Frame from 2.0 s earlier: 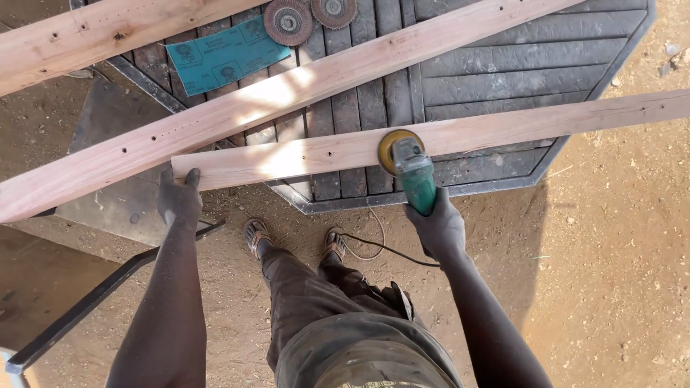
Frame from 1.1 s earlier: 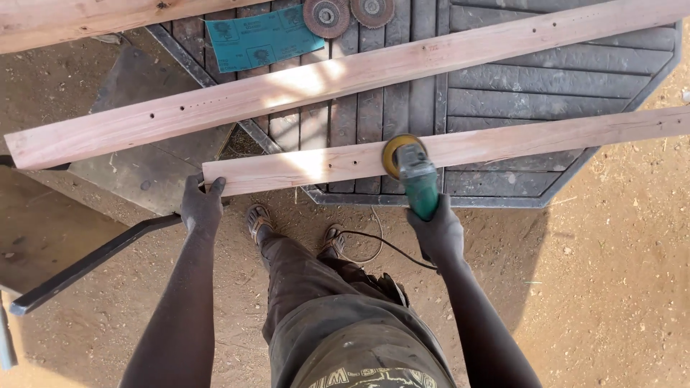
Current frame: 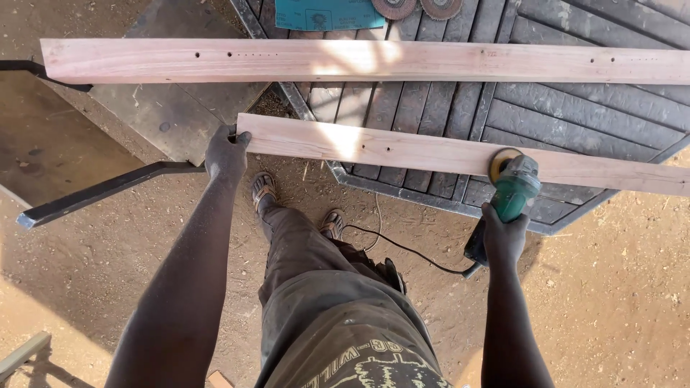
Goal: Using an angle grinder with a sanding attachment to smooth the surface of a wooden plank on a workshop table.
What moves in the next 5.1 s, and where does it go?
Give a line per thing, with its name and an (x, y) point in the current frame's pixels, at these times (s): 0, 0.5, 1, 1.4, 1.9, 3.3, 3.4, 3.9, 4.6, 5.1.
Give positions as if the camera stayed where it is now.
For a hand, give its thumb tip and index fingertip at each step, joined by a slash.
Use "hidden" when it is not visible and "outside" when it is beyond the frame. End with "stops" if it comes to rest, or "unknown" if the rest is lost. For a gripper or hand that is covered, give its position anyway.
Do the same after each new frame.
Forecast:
green angle grinder with yellow sanding disc: (511, 194) (397, 171) (294, 157) (269, 148) (277, 144) (593, 193) (593, 196) (529, 190) (564, 196) (592, 210)
long pale wooden plank: (483, 160) (472, 157) (438, 149) (429, 144) (436, 145) (524, 154) (526, 160) (543, 161) (526, 163) (515, 164)
left hand: (249, 134)/(240, 129) (209, 119)/(234, 127) (176, 105)/(234, 129) (176, 110)/(236, 136) (186, 113)/(239, 137) (446, 107)/(437, 97) (450, 109)/(436, 103) (446, 104)/(438, 104) (445, 105)/(439, 106) (411, 108)/(393, 118)
right hand: (480, 205)/(507, 213) (375, 201)/(405, 194) (280, 200)/(313, 182) (250, 188)/(284, 173) (255, 182)/(290, 169) (565, 209)/(586, 216) (565, 206)/(584, 214) (519, 215)/(542, 207) (546, 220)/(566, 222) (566, 224)/(586, 231)

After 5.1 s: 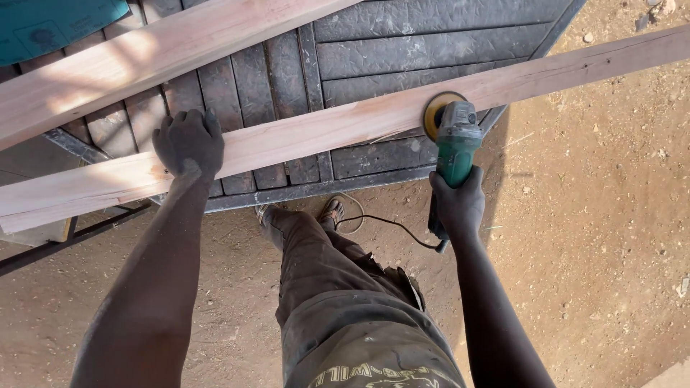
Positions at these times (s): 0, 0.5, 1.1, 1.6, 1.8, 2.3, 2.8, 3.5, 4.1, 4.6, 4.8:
green angle grinder with yellow sanding disc: (456, 147) (359, 175) (439, 153) (414, 137) (480, 129) (326, 147) (504, 119) (420, 118) (337, 139) (276, 170) (375, 163)
long pale wooden plank: (372, 117) (371, 116) (362, 122) (360, 123) (363, 123) (367, 121) (364, 123) (359, 122) (369, 119) (337, 128) (330, 129)
left hand: (209, 107)/(201, 125) (198, 110)/(199, 128) (199, 115)/(199, 130) (200, 117)/(198, 131) (201, 117)/(199, 130) (196, 115)/(197, 129) (199, 116)/(199, 129) (198, 117)/(198, 127) (162, 114)/(163, 115) (122, 179)/(96, 169) (136, 209)/(103, 169)
right hand: (431, 176)/(460, 173) (367, 217)/(388, 191) (418, 189)/(448, 184) (404, 178)/(433, 164) (453, 162)/(486, 159) (340, 189)/(361, 161) (474, 144)/(506, 145) (409, 160)/(440, 147) (333, 183)/(363, 165) (280, 215)/(310, 187) (349, 195)/(386, 188)

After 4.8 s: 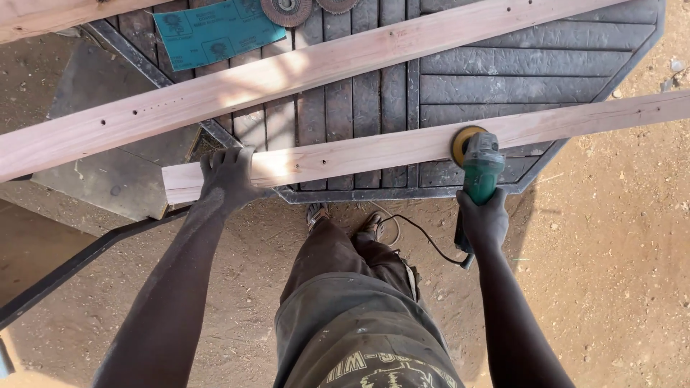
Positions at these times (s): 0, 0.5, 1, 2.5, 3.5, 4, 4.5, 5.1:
green angle grinder with yellow sanding disc: (481, 171) (324, 181) (485, 176) (429, 191) (463, 187) (533, 164) (516, 166) (459, 170)
long pale wooden plank: (442, 141) (441, 144) (440, 142) (369, 160) (394, 156) stops
left hand: (272, 189)/(250, 154) (202, 170)/(192, 161) (286, 158)/(266, 137) (341, 125)/(327, 124) (363, 123)/(352, 136) (362, 125)/(354, 138) (361, 126)/(353, 138) (357, 122)/(350, 134)
right hand: (456, 195)/(485, 194) (336, 218)/(354, 191) (459, 199)/(487, 201) (425, 224)/(449, 209) (465, 217)/(484, 203) (510, 190)/(535, 188) (503, 198)/(526, 189) (464, 203)/(481, 183)

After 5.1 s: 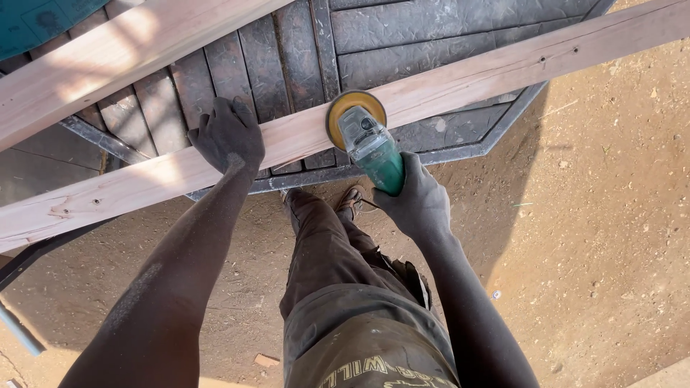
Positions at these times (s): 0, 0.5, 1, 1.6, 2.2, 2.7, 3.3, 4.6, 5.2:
green angle grinder with yellow sanding disc: (372, 148) (518, 109) (375, 112) (468, 98) (527, 97) (526, 102) (585, 108) (458, 128) (631, 100)
long pale wooden plank: (300, 135) (297, 133) (301, 131) (301, 132) (304, 132) (305, 134) (309, 130) (308, 143) (313, 144)
left hand: (234, 98)/(233, 114) (238, 97)/(232, 113) (228, 97)/(229, 110) (231, 98)/(228, 111) (238, 104)/(231, 113) (238, 103)/(232, 114) (239, 108)/(234, 116) (309, 85)/(300, 109) (320, 87)/(311, 112)
right hand: (379, 191)/(403, 161) (481, 141)/(519, 137) (379, 162)/(407, 136) (447, 144)/(482, 132) (499, 137)/(537, 126) (497, 143)/(532, 134) (548, 142)/(584, 140) (474, 171)/(496, 139) (586, 130)/(624, 129)

